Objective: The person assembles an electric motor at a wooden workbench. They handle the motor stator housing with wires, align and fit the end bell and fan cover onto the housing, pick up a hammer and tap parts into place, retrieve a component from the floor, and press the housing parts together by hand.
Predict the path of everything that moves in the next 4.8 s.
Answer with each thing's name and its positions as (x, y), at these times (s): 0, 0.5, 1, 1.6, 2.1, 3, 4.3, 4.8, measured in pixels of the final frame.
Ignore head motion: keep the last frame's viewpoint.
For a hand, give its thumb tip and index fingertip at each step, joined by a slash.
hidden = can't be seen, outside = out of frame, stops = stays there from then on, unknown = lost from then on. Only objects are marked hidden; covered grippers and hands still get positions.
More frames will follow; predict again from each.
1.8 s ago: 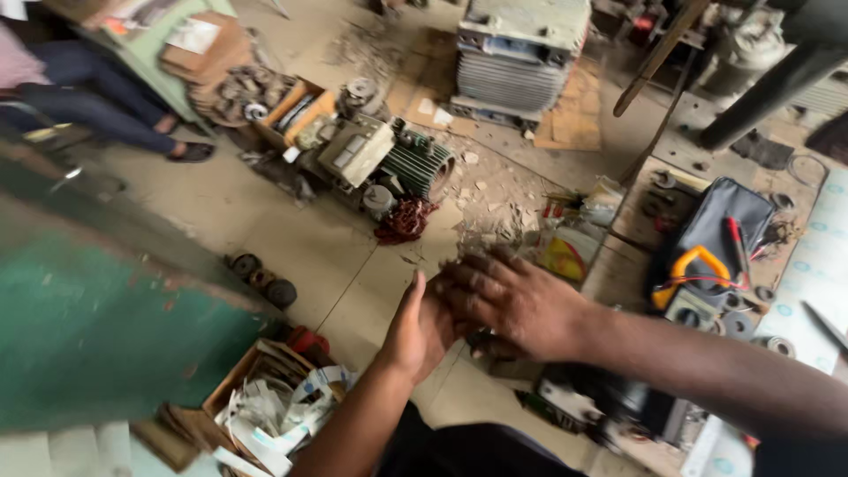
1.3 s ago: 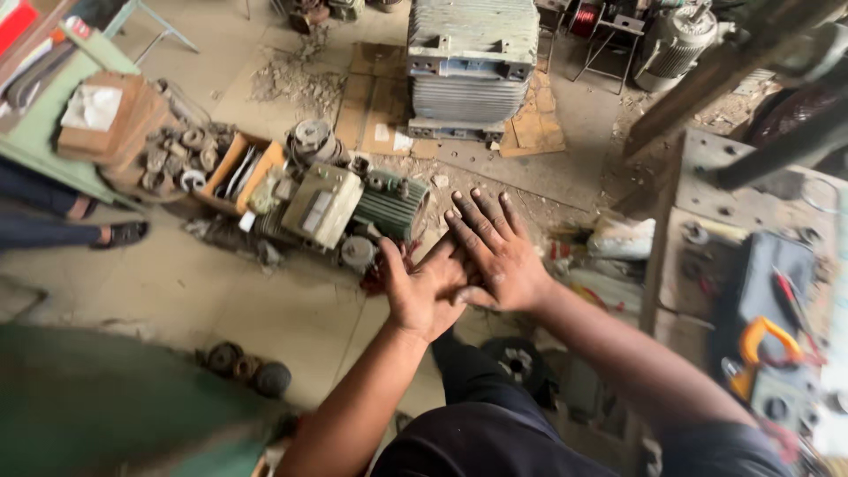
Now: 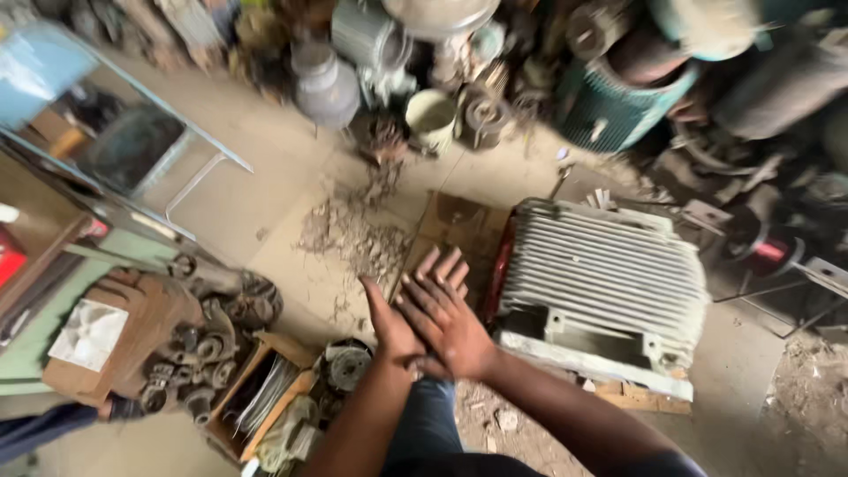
olive-green perforated fan cover: (431, 117) (431, 117) (431, 117) (431, 117) (431, 117) (431, 117) (441, 128) (443, 131)
left hand: (358, 273)/(439, 242) (345, 126)/(408, 121) (371, 97)/(406, 101) (414, 106)/(402, 98) (426, 127)/(417, 124) stops
right hand: (405, 363)/(400, 290) (387, 169)/(383, 122) (399, 128)/(397, 105) (419, 108)/(426, 98) (429, 118)/(437, 121) (441, 115)/(447, 104) (472, 135)/(463, 127) (477, 131)/(468, 124)

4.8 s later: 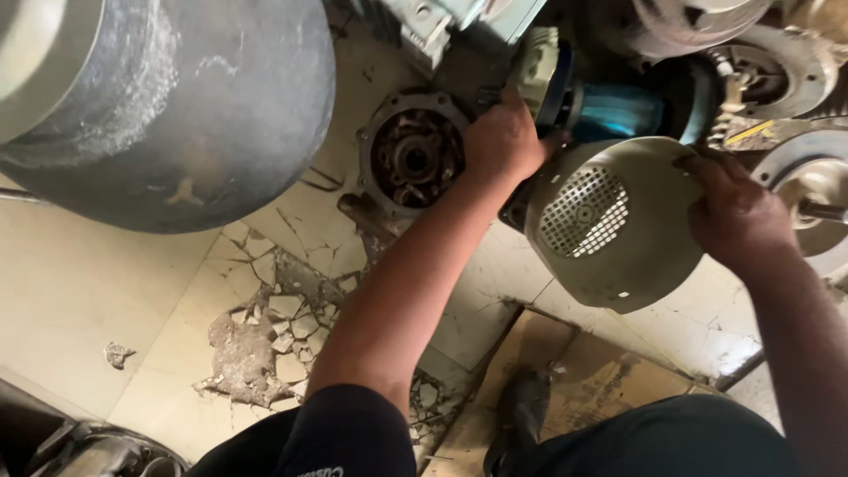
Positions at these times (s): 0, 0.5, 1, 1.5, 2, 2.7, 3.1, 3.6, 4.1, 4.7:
left hand: (557, 132)/(510, 98) (473, 100)/(461, 82) (484, 74)/(484, 75) (490, 77)/(487, 81) (501, 68)/(497, 73) (518, 41)/(513, 45) (522, 24)/(517, 28) (507, 12)/(501, 17) (507, 10)/(500, 14) (498, 6)/(488, 11)
right hand: (705, 202)/(680, 160) (720, 188)/(705, 155) (707, 186)/(703, 153) (712, 204)/(710, 166) (735, 198)/(742, 161) (729, 203)/(733, 164) (721, 198)/(727, 161) (714, 197)/(719, 160) (710, 200)/(721, 160) (707, 194)/(719, 155)

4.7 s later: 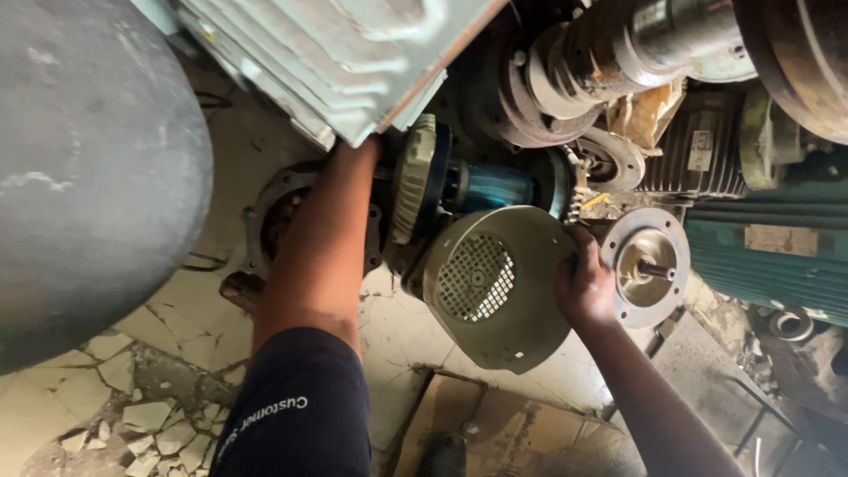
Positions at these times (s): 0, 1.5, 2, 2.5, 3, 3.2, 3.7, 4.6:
bunch of long thin metal bolts: hidden (383, 285) hidden hidden hidden hidden hidden outside
left hand: (383, 92)/(374, 94) (335, 361)/(360, 366) unknown
right hand: (570, 256)/(574, 225) (556, 269)/(590, 241) unknown

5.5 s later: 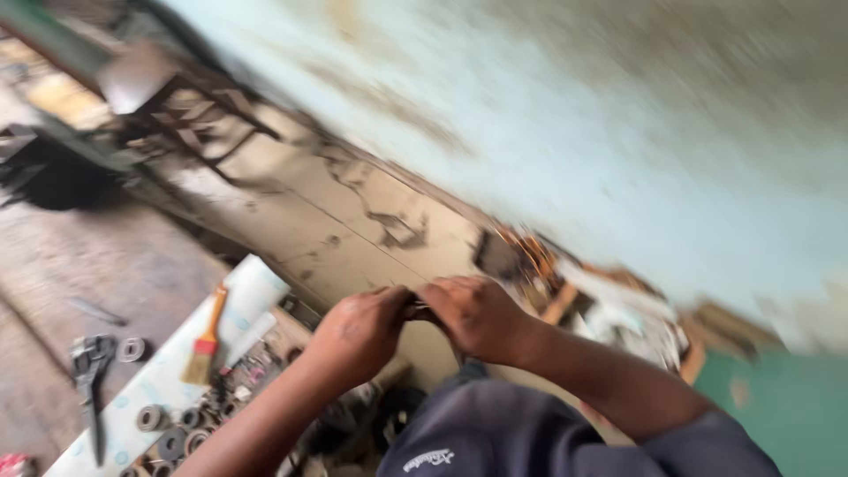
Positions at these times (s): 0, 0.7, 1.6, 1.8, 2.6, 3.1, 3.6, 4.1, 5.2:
bunch of long thin metal bolts: (416, 303) (276, 95) (57, 78) (3, 93) outside outside outside outside outside
flanged motor housing with wires: (60, 168) (60, 168) (60, 168) (60, 168) (58, 202) (45, 220) (27, 217) outside outside
left hand: (407, 309)/(407, 303) (293, 154)/(288, 151) (133, 165)/(144, 179) (158, 171)/(180, 182) (125, 190)/(142, 195) (85, 274)/(97, 278) (80, 283)/(78, 296) (1, 183)/outside outside
right hand: (428, 311)/(426, 301) (314, 133)/(317, 129) (115, 110)/(118, 115) (68, 128)/(68, 136) (24, 210)/(38, 227) (39, 189)/(52, 198) (35, 187)/(34, 208) (7, 214)/(2, 225) outside

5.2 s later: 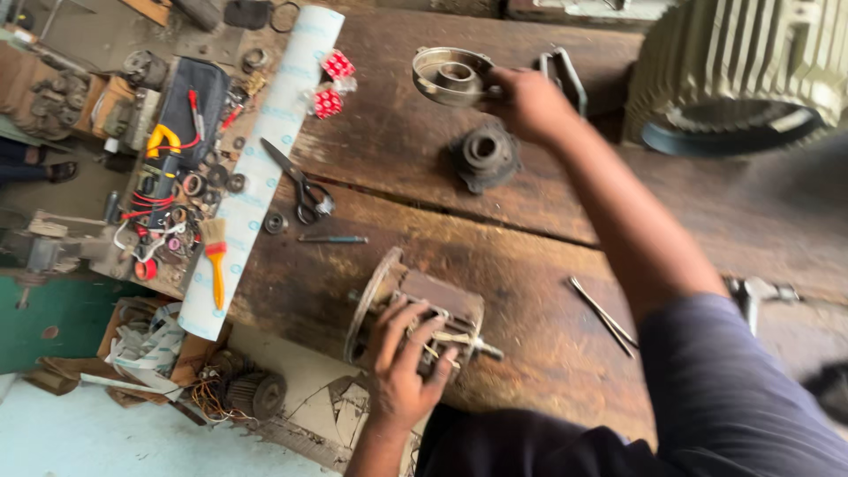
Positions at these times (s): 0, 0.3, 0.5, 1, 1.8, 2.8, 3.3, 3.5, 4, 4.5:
flanged motor housing with wires: (421, 322) (420, 329) (420, 329) (420, 329) (420, 329) (420, 329) (421, 335) (424, 332) (422, 331) (376, 315)
round metal end bell: (452, 76) (586, 342) (549, 386) (513, 359) (503, 345) (482, 350) (488, 362) (491, 359) (490, 358) (440, 337)
left hand: (455, 345)/(438, 318) (461, 419)/(458, 390) (511, 435)/(505, 372) (487, 390)/(481, 372) (470, 381)/(489, 378) (346, 389)/(306, 319) (357, 291)/(373, 282) (361, 288)/(378, 289) (359, 285)/(373, 281) (319, 268)/(347, 263)
right hand: (477, 105)/(482, 80) (655, 334)/(621, 305) (585, 380)/(566, 368) (532, 323)/(524, 318) (524, 384)/(519, 301) (474, 400)/(495, 306) (479, 412)/(498, 315) (477, 413)/(499, 314) (475, 412)/(501, 310) (435, 393)/(452, 288)

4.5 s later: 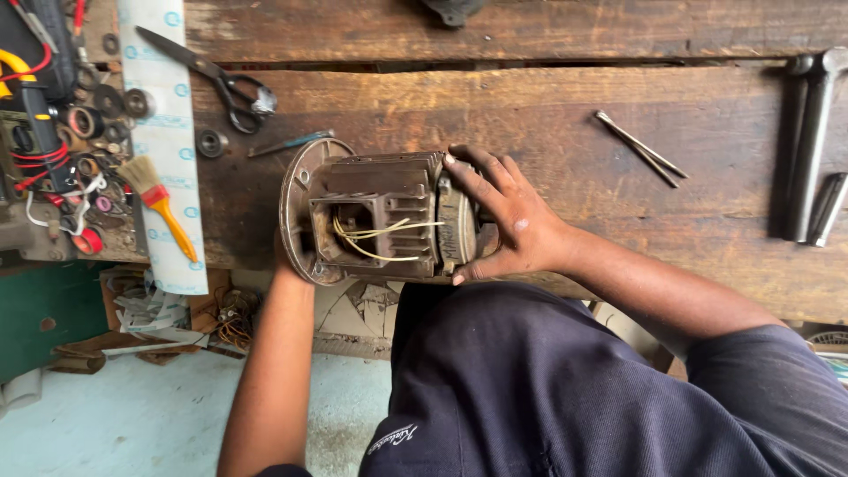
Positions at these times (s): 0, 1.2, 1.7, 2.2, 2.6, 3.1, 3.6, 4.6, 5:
flanged motor housing with wires: (371, 216) (326, 200) (311, 196) (318, 202) (349, 203) (408, 203) (419, 195) (439, 209) (424, 196)
round metal end bell: (454, 221) (403, 198) (372, 194) (379, 195) (435, 201) (507, 193) (505, 190) (536, 209) (515, 185)
left hand: (285, 179)/(317, 164) (332, 174)/(367, 167) (341, 181)/(374, 176) (344, 183)/(373, 179) (331, 161)/(359, 153) (345, 163)/(360, 161) (345, 149)/(360, 156) (372, 174)/(372, 170) (334, 199)/(327, 161)
right hand: (463, 282)/(455, 159) (395, 229)/(424, 137) (364, 246)/(389, 147) (373, 238)/(399, 144) (434, 225)/(463, 136) (519, 201)/(523, 139) (521, 192)/(515, 137) (559, 201)/(556, 168) (534, 194)/(530, 161)

